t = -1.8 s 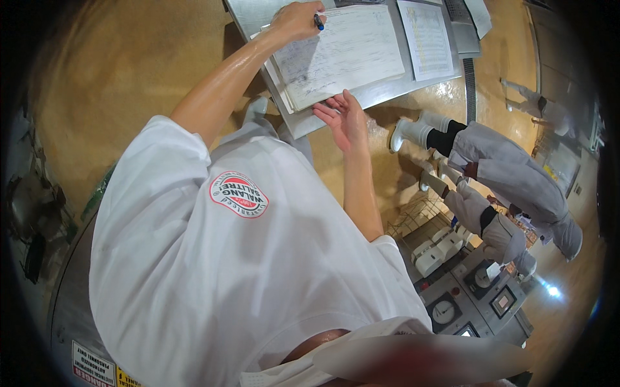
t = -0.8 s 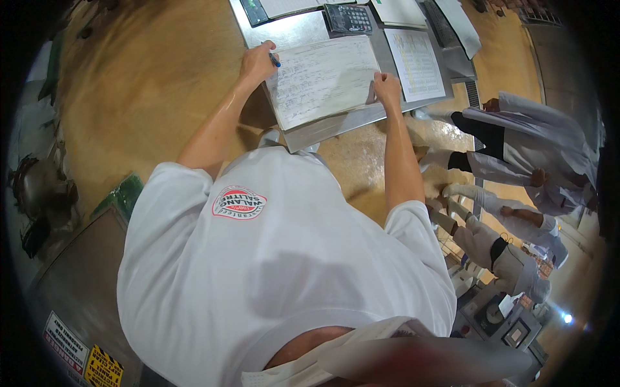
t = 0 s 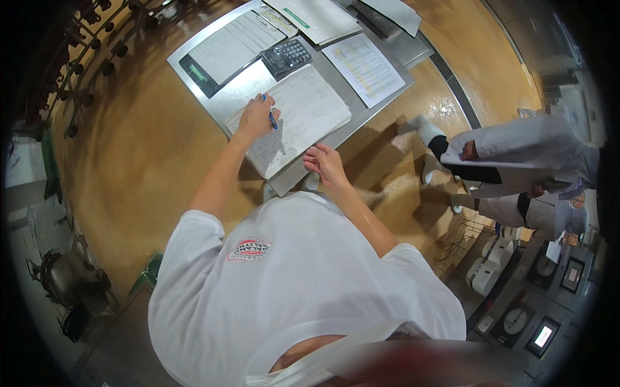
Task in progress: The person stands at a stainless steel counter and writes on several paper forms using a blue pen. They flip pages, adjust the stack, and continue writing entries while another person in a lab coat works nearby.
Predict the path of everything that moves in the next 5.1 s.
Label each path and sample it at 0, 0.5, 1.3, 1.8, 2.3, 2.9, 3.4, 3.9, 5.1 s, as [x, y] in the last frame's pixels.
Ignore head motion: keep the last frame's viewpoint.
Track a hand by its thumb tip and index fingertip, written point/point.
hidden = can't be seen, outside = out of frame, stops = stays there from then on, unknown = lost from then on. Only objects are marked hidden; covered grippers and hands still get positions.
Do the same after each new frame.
blue pen: [269, 113] [280, 113] [280, 109] hidden hidden [245, 70] [269, 84] [264, 101] [226, 79]
white green-labeled folder of forms: [293, 120] [291, 128] [303, 129] [313, 130] [327, 122] [288, 129] [289, 132] [298, 126] [391, 133]
white green-labeled folder of forms: hidden hidden [290, 88] [290, 88] hidden hidden hidden hidden [299, 77]
left hand: [276, 112]/[270, 103] [287, 112]/[280, 105] [278, 109]/[280, 99] [279, 108]/[279, 105] [214, 111]/[245, 108] [262, 78]/[262, 65] [279, 89]/[284, 77] [293, 94]/[295, 90] [240, 75]/[236, 71]
right hand: [312, 148]/[314, 145] [317, 149]/[315, 149] [324, 153]/[324, 155] [331, 137]/[341, 134] [381, 135]/[381, 119] [334, 151]/[345, 149] [329, 151]/[347, 148] [341, 149]/[335, 152] [400, 156]/[400, 151]

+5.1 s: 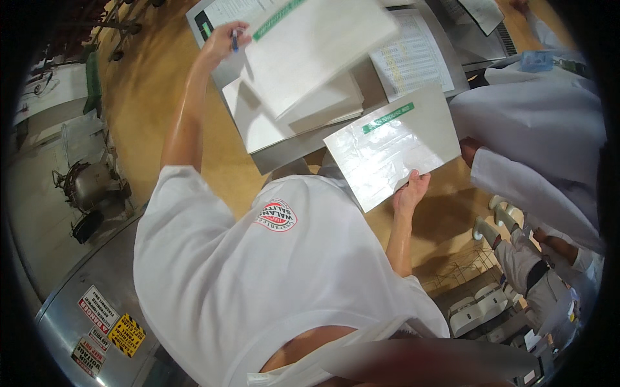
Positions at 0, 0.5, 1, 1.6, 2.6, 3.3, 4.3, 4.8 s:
blue pen: [234, 40] [258, 61] [278, 76] [316, 20] [393, 16] [264, 28] [220, 42] [223, 46]
black calculator: [290, 22] [290, 22] [290, 22] [307, 20] [406, 46] [404, 51] stops
white green-labeled folder of forms: [392, 147] [328, 108] [309, 94] [307, 92] [271, 122] stops
white green-labeled folder of forms: [315, 46] [295, 70] hidden hidden hidden hidden hidden hidden
white green-labeled folder of forms: outside outside outside outside outside [323, 19] [281, 67] [280, 74]
left hand: [249, 36]/[248, 30] [265, 60]/[261, 49] [279, 78]/[276, 71] [320, 32]/[317, 12] [400, 44]/[395, 17] [286, 27]/[272, 22] [242, 47]/[228, 42] [241, 49]/[231, 47]
right hand: [415, 169]/[419, 163] [341, 137]/[343, 138] [330, 116]/[330, 127] [332, 117]/[331, 133] [398, 159]/[398, 163] [381, 78]/[366, 70] [330, 117]/[334, 117] [327, 115]/[330, 118]

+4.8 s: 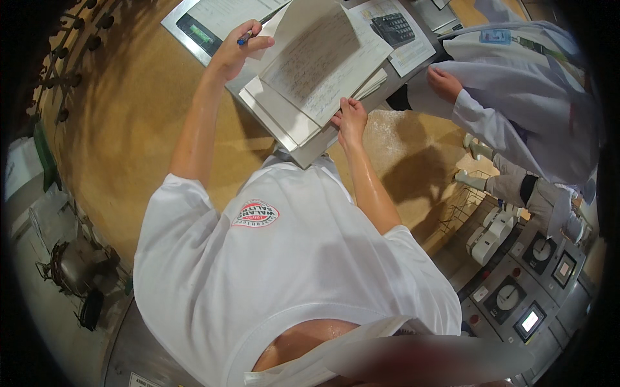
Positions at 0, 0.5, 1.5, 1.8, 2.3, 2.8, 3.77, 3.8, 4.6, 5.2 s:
blue pen: [246, 38] [247, 39] [168, 38] [149, 57] [173, 62] [183, 60] [281, 84] [280, 82] [186, 63] [304, 95]
white green-labeled folder of forms: [289, 118] [289, 118] [315, 81] [319, 85] [330, 94] [330, 100] [333, 113] [334, 112] [323, 103] [354, 102]
white green-labeled folder of forms: [320, 60] [318, 57] [214, 38] [191, 53] [213, 56] [227, 54] [302, 82] [303, 82] [237, 59] [290, 73]
left hand: [271, 39]/[253, 39] [276, 42]/[257, 39] [178, 22]/[163, 27] [162, 34]/[143, 48] [154, 45]/[161, 55] [168, 34]/[175, 41] [286, 88]/[278, 78] [286, 88]/[278, 78] [195, 44]/[184, 47] [323, 101]/[301, 89]
right hand: [343, 98]/[344, 100] [342, 97]/[343, 98] [298, 74]/[284, 57] [299, 71]/[288, 60] [308, 83]/[292, 68] [314, 84]/[306, 82] [315, 100]/[308, 90] [315, 100]/[308, 90] [303, 84]/[296, 65] [326, 82]/[321, 77]

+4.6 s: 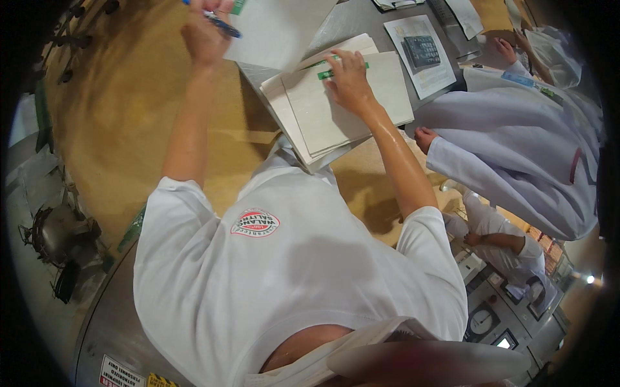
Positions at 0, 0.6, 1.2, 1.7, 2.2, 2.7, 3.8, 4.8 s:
blue pen: [217, 21] [331, 88] [318, 81] [264, 32] [259, 27] [278, 54] [313, 55] [282, 63]
white green-labeled folder of forms: [347, 102] [380, 107] [380, 107] [380, 107] [380, 107] [380, 107] [354, 101] [349, 74]
white green-labeled folder of forms: [276, 29] [325, 60] [325, 67] [319, 80] [316, 79] [316, 71] [340, 45] hidden
left hand: [233, 4]/[221, 4] [351, 98]/[330, 82] [335, 85]/[320, 77] [300, 36]/[272, 34] [293, 29]/[266, 29] [286, 46]/[273, 37] [327, 59]/[311, 48] [295, 53]/[289, 51]
right hand: [329, 78]/[328, 56] [357, 80]/[351, 75] [354, 92]/[352, 87] [347, 99]/[346, 102] [348, 100]/[347, 103] [333, 92]/[339, 84] [364, 124]/[385, 123] [344, 108]/[358, 112]

